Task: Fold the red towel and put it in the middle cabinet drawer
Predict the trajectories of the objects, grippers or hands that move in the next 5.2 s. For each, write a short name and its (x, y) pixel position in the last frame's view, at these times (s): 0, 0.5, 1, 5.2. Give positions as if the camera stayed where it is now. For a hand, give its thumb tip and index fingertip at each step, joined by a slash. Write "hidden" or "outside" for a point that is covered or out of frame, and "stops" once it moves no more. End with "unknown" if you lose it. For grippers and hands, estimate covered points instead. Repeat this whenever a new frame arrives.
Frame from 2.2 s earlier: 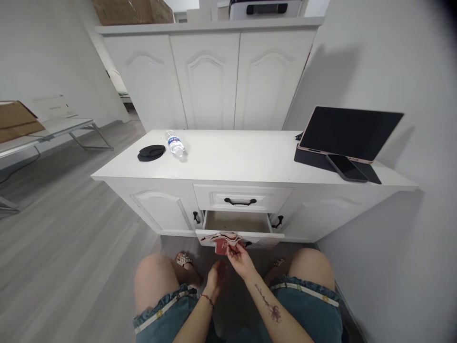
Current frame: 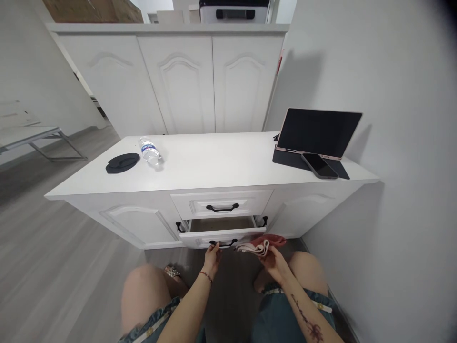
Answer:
red patterned towel: (261, 245) (252, 259) (246, 267) (242, 250)
white drawer with black handle: (223, 239) (222, 231) (222, 226) (223, 225)
left hand: (221, 242)/(216, 247) (220, 234)/(216, 240) (219, 229)/(216, 233) unknown
right hand: (266, 245)/(265, 244) (253, 261)/(253, 260) (246, 271)/(244, 265) (244, 251)/(244, 247)

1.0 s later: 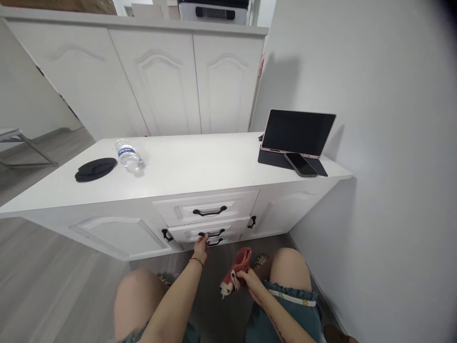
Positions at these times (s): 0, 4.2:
red patterned towel: (236, 271) (232, 253)
right hand: (237, 274)/(234, 268) (234, 254)/(233, 249)

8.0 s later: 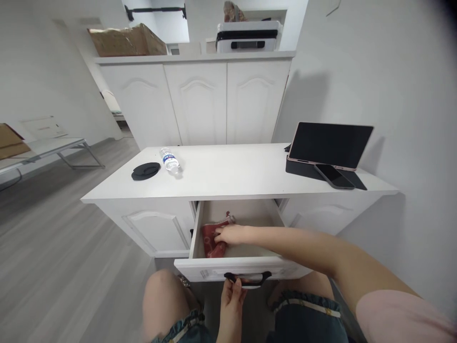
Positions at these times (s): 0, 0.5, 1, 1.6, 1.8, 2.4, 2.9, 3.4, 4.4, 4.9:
red patterned towel: (215, 237) (213, 218) (229, 210) (246, 213) (247, 221) (250, 243) (235, 247) (228, 241) (205, 226) (197, 233)
white drawer with black handle: (247, 271) (247, 271) (246, 270) (247, 271) (247, 275) (247, 277) (247, 273) (247, 268) (244, 252) (243, 245)
left hand: (238, 281)/(238, 277) (238, 280)/(239, 279) (238, 280)/(239, 279) (240, 280)/(240, 281) (239, 284)/(239, 283) (240, 286)/(241, 285) (239, 283)/(241, 283) (239, 276)/(240, 277) (237, 260)/(240, 265) unknown
right hand: (225, 245)/(217, 245) (222, 221)/(214, 222) (239, 215)/(230, 209) (255, 226)/(243, 216) unknown

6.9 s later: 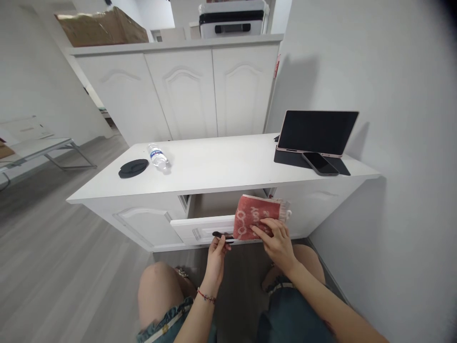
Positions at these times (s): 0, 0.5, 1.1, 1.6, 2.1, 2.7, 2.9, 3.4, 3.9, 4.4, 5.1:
red patterned towel: (257, 216) (271, 221) (269, 234) (266, 234) (248, 229) (201, 234) (198, 238) (209, 243) (231, 245) (255, 240) (266, 244)
left hand: (224, 236)/(224, 240) (224, 236)/(223, 241) (224, 237)/(223, 242) (224, 237)/(223, 242) (221, 240)/(223, 239) (219, 248)/(224, 244) (215, 254)/(220, 250) (208, 265)/(212, 263) (206, 254)/(204, 252) (219, 239)/(217, 240) (225, 236)/(220, 240)
right hand: (266, 234)/(251, 227) (269, 239)/(262, 225) (256, 241)/(261, 235) (254, 237)/(263, 229) (241, 241)/(236, 229) (196, 249)/(186, 233) (193, 253)/(181, 240) (205, 256)/(197, 246) (233, 254)/(222, 248) (256, 250)/(243, 245) (270, 254)/(258, 246)

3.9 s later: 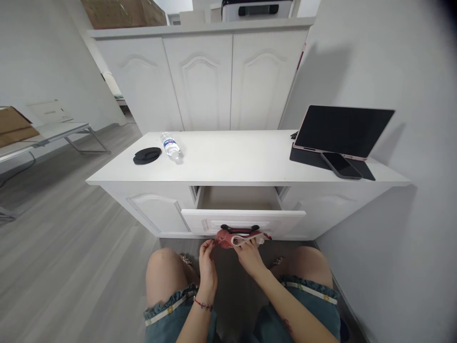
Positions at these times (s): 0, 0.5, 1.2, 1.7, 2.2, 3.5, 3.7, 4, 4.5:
red patterned towel: (238, 238) (262, 236) (273, 241) (264, 243) (245, 259) stops
white drawer with black handle: (240, 222) (240, 222) (240, 222) (240, 219) (239, 209) (237, 198) stops
left hand: (213, 244)/(211, 242) (228, 231)/(225, 233) (233, 230)/(228, 233) (233, 227)/(227, 231) (234, 215)/(227, 220) (230, 204)/(229, 208) (225, 213)/(224, 219) (230, 226)/(227, 226) (232, 223)/(229, 223)
right hand: (239, 248)/(228, 241) (262, 246)/(249, 240) (276, 251)/(264, 242) (267, 253)/(255, 243) (257, 265)/(244, 257) (255, 266)/(243, 259) (257, 266)/(244, 258) stops

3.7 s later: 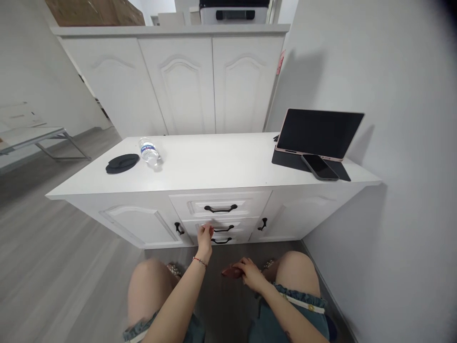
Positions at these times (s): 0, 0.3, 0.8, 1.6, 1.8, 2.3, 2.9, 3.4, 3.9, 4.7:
red patterned towel: (233, 272) (233, 271) (233, 269) (244, 273) (248, 275) (240, 255) (201, 254) (203, 248) (204, 233) (226, 228)
white drawer with black handle: (222, 227) (222, 227) (222, 224) (220, 239) (219, 246) (216, 265) (212, 281) (212, 279) stops
left hand: (210, 221)/(209, 227) (217, 234)/(213, 234) (219, 230)/(216, 231) (219, 243)/(216, 247) (219, 250)/(217, 254) (218, 267)/(218, 271) (218, 284)/(219, 282) (219, 284)/(219, 282) (219, 284)/(217, 286) (219, 284)/(218, 287)
right hand: (244, 275)/(231, 267) (244, 273)/(232, 266) (245, 273)/(233, 265) (251, 271)/(250, 271) (255, 275)/(254, 274) (242, 248)/(239, 241) (207, 258)/(200, 258) (205, 256)/(200, 257) (209, 237)/(202, 234) (232, 231)/(227, 228)

